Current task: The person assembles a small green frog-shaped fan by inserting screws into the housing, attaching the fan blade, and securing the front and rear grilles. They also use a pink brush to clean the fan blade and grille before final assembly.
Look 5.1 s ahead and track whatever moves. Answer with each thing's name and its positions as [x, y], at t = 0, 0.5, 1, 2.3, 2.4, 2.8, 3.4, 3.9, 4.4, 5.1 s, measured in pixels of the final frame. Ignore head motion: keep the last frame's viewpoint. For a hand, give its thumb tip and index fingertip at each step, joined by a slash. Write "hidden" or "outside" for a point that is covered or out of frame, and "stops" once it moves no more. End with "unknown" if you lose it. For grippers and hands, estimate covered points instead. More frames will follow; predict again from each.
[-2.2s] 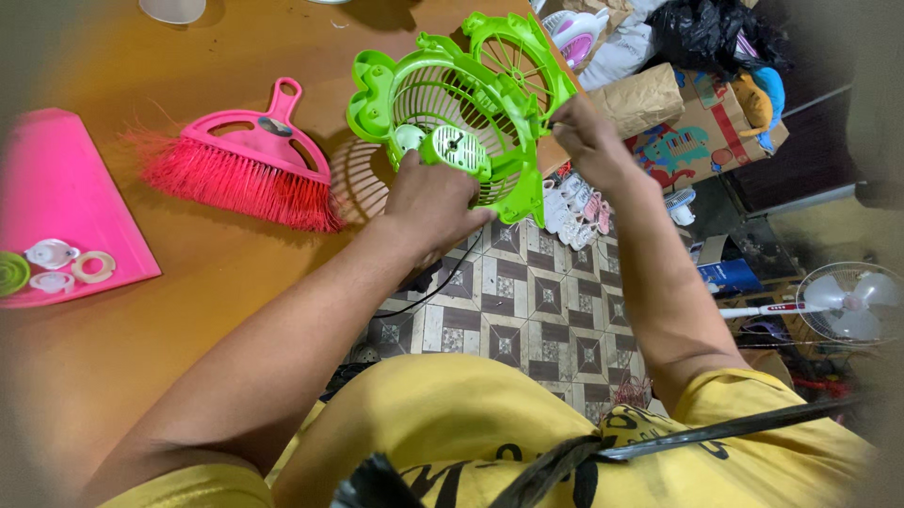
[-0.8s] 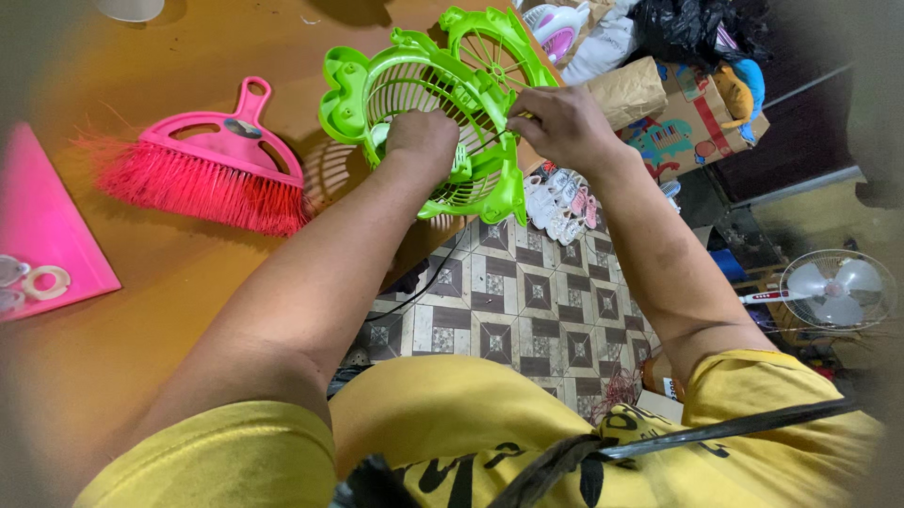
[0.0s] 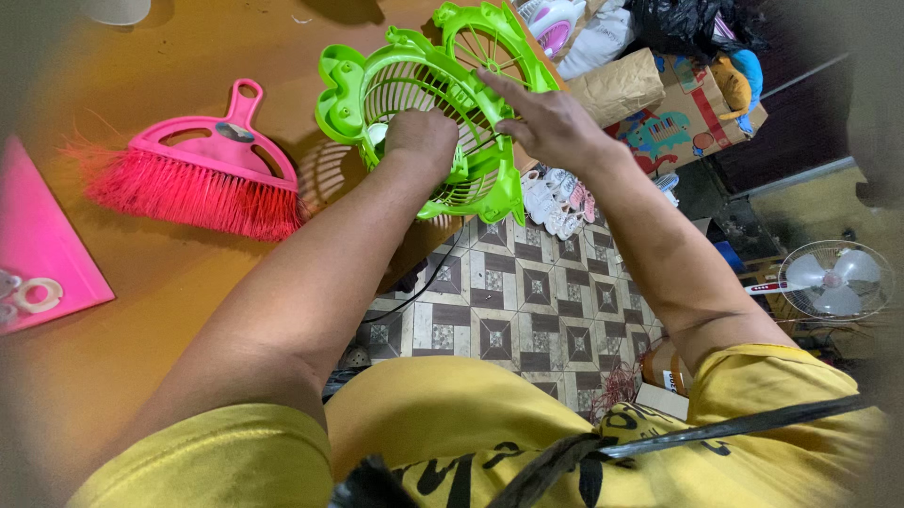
green frog-shaped fan housing with rear grille: [421, 133] [416, 130] [407, 128] [419, 138] [419, 137] [423, 136] [400, 144] stops
screwdriver with black and yellow handle: [500, 135] [492, 130] [482, 125] [487, 142] [484, 143] [490, 146] [488, 142] [488, 148] [483, 149] [475, 148]
left hand: [435, 151]/[434, 140] [432, 150]/[431, 136] [416, 159]/[413, 134] [426, 159]/[425, 146] [428, 159]/[426, 145] [432, 156]/[429, 146] [404, 175]/[401, 152] [407, 167]/[404, 146] stops
right hand: [498, 129]/[485, 67] [492, 118]/[473, 80] [485, 119]/[462, 57] [488, 134]/[470, 75] [489, 131]/[470, 88] [500, 145]/[479, 111] [500, 134]/[497, 130] [495, 145]/[493, 138] [491, 148]/[489, 141] [479, 140]/[461, 100]

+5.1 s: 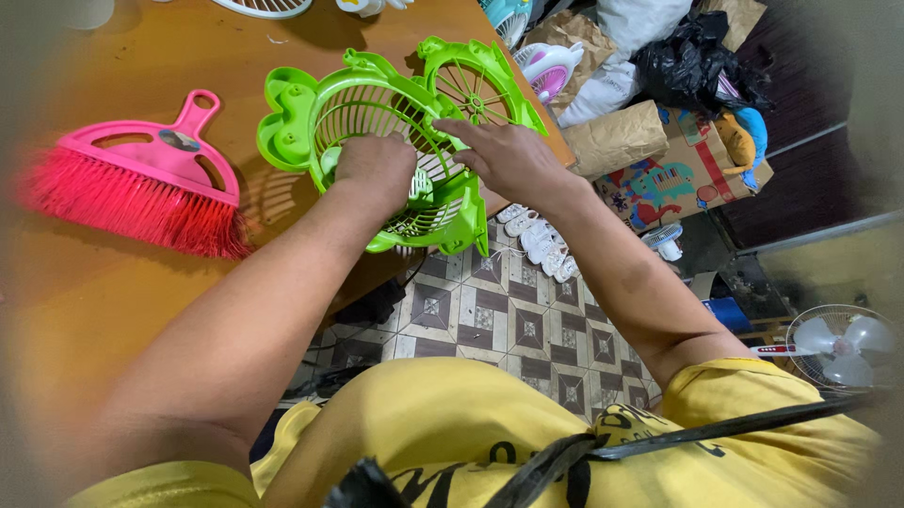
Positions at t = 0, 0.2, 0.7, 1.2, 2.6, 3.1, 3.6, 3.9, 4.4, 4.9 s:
green frog-shaped fan housing with rear grille: [384, 154] [383, 155] [383, 154] [384, 155] [382, 157] [431, 248] stops
screwdriver with black and yellow handle: [458, 168] [455, 172] [452, 170] [454, 174] [448, 178] [194, 118] [294, 162] stops
translucent white three-blade fan propeller: hidden hidden hidden hidden outside outside outside outside outside [72, 7]
left hand: [393, 181]/[394, 166] [393, 180]/[395, 166] [393, 181]/[394, 163] [393, 183]/[394, 164] [408, 195]/[406, 172] [254, 183]/[240, 151] [198, 185]/[168, 166] [56, 33]/outside [28, 42]/[18, 9] [50, 108]/[41, 97]
right hand: [462, 161]/[446, 122] [462, 171]/[442, 123] [457, 164]/[436, 127] [460, 160]/[440, 120] [465, 167]/[446, 116] [273, 106]/[247, 86] [269, 99]/[243, 88] [145, 158]/[114, 125] [114, 144]/[82, 105] outside

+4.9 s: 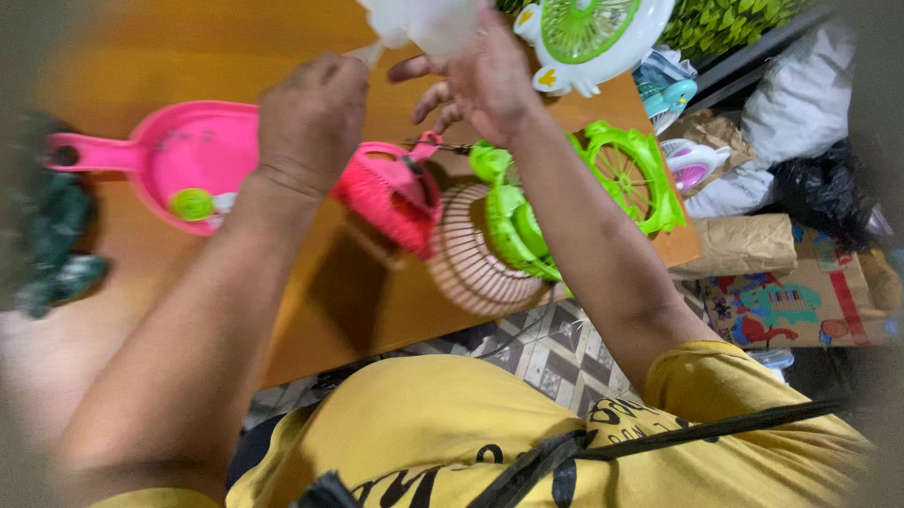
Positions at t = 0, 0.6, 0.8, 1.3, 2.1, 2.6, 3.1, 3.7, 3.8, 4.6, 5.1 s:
translucent white three-blade fan propeller: [395, 28] [414, 173] [412, 172] [387, 204] [413, 187] [444, 188] [404, 167] [410, 139] [429, 158] [373, 129] [380, 135]
pink hand brush with red bristles: [391, 189] [391, 189] [391, 189] [444, 186] [537, 225] [581, 190] [490, 181] [516, 113] [577, 93] [506, 143] [501, 139]
left hand: [356, 90]/[356, 82] [406, 155]/[388, 128] [387, 144]/[411, 134] [378, 182]/[394, 170] [415, 179]/[429, 164] [424, 159]/[439, 160] [418, 166]/[414, 153] [408, 139]/[419, 137] [429, 148]/[435, 150] [368, 120]/[380, 112] [381, 124]/[388, 109]
right hand: [476, 6]/[414, 27] [475, 231]/[462, 181] [470, 182]/[495, 160] [441, 214]/[479, 174] [532, 207]/[569, 166] [555, 178]/[599, 143] [490, 184]/[527, 142] [511, 112]/[577, 60] [549, 83]/[627, 48] [503, 147]/[561, 110] [503, 139]/[572, 92]

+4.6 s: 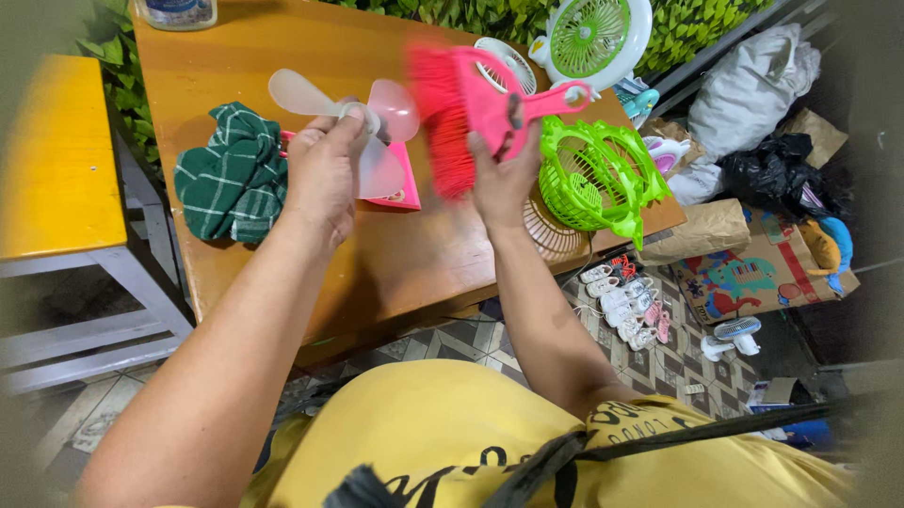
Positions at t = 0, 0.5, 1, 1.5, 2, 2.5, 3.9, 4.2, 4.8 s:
translucent white three-blade fan propeller: [359, 120] [365, 125] [363, 119] [366, 115] [378, 128] [373, 109] [368, 113] [362, 143] [387, 179]
pink hand brush with red bristles: [473, 113] [468, 106] [459, 108] [466, 114] [478, 101] [513, 88] [449, 122] [499, 103] [439, 108]
left hand: [354, 110]/[364, 104] [366, 112]/[372, 102] [356, 114]/[370, 119] [361, 102]/[380, 108] [387, 124]/[391, 120] [373, 107]/[382, 110] [369, 94]/[383, 110] [378, 133]/[372, 132] [395, 187]/[394, 178]
right hand: [476, 135]/[526, 100] [475, 126]/[533, 82] [473, 129]/[520, 81] [474, 136]/[523, 80] [488, 122]/[527, 75] [517, 109]/[542, 76] [478, 139]/[481, 117] [508, 129]/[543, 92] [454, 125]/[484, 57]

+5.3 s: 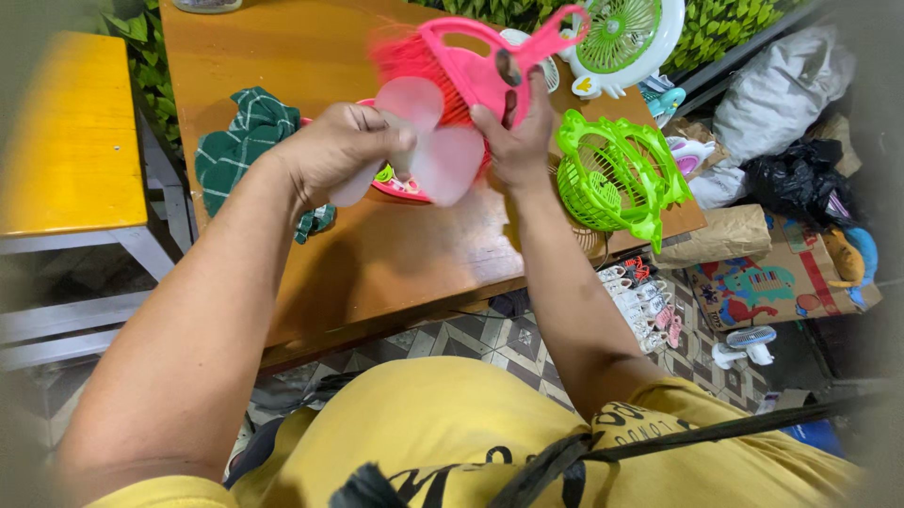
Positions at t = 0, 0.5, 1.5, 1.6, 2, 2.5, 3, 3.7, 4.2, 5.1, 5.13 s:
translucent white three-blade fan propeller: [401, 144] [402, 161] [378, 101] [381, 101] [370, 107] [372, 121] [351, 117] [355, 112] [345, 100] [349, 117] [360, 124]
pink hand brush with red bristles: [466, 82] [479, 78] [459, 102] [476, 103] [462, 94] [449, 94] [507, 82] [450, 116] [463, 95] [438, 104] [441, 93]
left hand: [412, 136]/[412, 146] [412, 158]/[413, 160] [387, 101]/[383, 80] [384, 103]/[375, 74] [345, 84]/[377, 63] [375, 113]/[385, 110] [358, 103]/[366, 111] [361, 102]/[360, 88] [350, 96]/[346, 79] [344, 111]/[362, 121] [349, 114]/[367, 125]
right hand: [475, 106]/[508, 51] [491, 99]/[526, 55] [477, 129]/[531, 78] [484, 126]/[528, 79] [476, 122]/[519, 72] [464, 127]/[508, 76] [505, 123]/[561, 94] [464, 143]/[504, 98] [474, 134]/[519, 92] [456, 123]/[488, 69] [465, 110]/[504, 62]

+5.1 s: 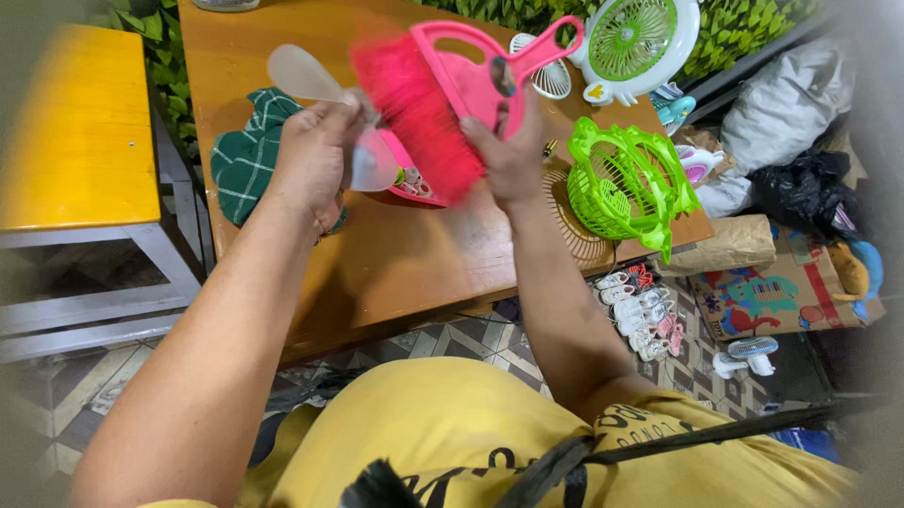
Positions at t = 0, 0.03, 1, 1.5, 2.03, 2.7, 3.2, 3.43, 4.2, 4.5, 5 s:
translucent white three-blade fan propeller: [356, 110] [366, 118] [366, 121] [369, 147] [356, 143] [349, 138] [334, 130] [342, 132] [346, 133] [363, 164] [369, 171]
pink hand brush with red bristles: [445, 99] [448, 88] [457, 110] [440, 144] [431, 133] [433, 90] [467, 84] [482, 93] [478, 94] [439, 88] [447, 79]
left hand: [351, 104]/[369, 115] [356, 107]/[374, 119] [357, 111]/[375, 114] [372, 130]/[383, 148] [389, 130]/[396, 116] [346, 120]/[353, 123] [353, 125]/[350, 126] [353, 126]/[349, 129] [357, 127]/[355, 133] [370, 165]/[369, 146] [372, 165]/[376, 155]
right hand: [463, 118]/[497, 64] [472, 106]/[512, 58] [478, 127]/[526, 83] [455, 163]/[480, 126] [453, 156]/[489, 109] [451, 116]/[498, 50] [475, 113]/[529, 65] [481, 125]/[531, 82] [484, 117]/[544, 81] [465, 119]/[499, 54] [470, 98]/[499, 35]

